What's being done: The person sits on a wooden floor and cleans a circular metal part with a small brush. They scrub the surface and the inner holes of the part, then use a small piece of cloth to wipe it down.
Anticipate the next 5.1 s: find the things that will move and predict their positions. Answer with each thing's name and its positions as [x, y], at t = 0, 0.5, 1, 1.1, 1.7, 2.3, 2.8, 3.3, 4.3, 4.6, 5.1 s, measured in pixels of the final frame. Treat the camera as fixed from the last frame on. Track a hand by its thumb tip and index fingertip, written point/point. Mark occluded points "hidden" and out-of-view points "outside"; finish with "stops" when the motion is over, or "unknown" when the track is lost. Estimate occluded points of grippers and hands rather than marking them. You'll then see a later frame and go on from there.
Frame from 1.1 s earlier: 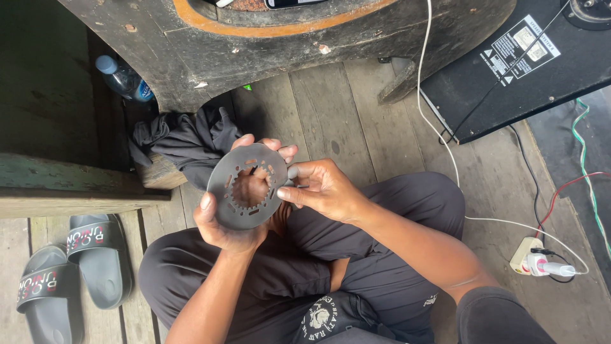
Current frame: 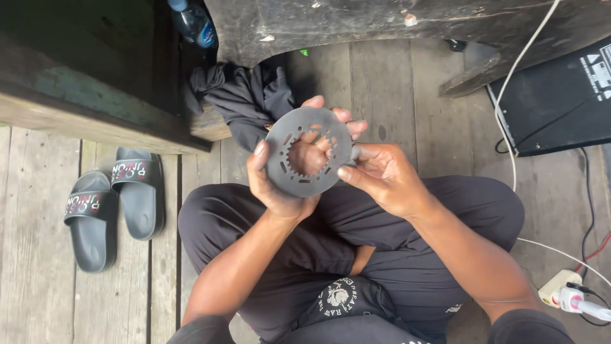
left hand: [264, 146]/[321, 103] [265, 141]/[323, 102] [271, 140]/[325, 103] [264, 134]/[319, 99] [271, 135]/[325, 102] [271, 137]/[326, 103] [268, 128]/[324, 98] [267, 131]/[322, 98] [268, 130]/[319, 99] [264, 134]/[319, 100] [262, 135]/[320, 98]
right hand: [339, 170]/[336, 174] [336, 171]/[323, 151] [334, 164]/[329, 162] [332, 171]/[320, 152] [332, 164]/[325, 156] [333, 163]/[330, 163] [332, 168]/[323, 156] [326, 168]/[317, 149] [328, 159]/[327, 162] [329, 160]/[327, 165] [325, 177]/[319, 148]

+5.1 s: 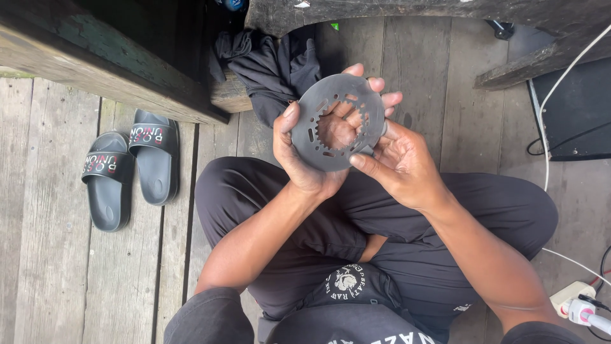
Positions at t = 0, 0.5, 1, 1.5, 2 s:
right hand: [353, 158]/[349, 127] [352, 156]/[348, 123] [355, 153]/[347, 136] [363, 140]/[354, 144] [360, 149]/[350, 139]

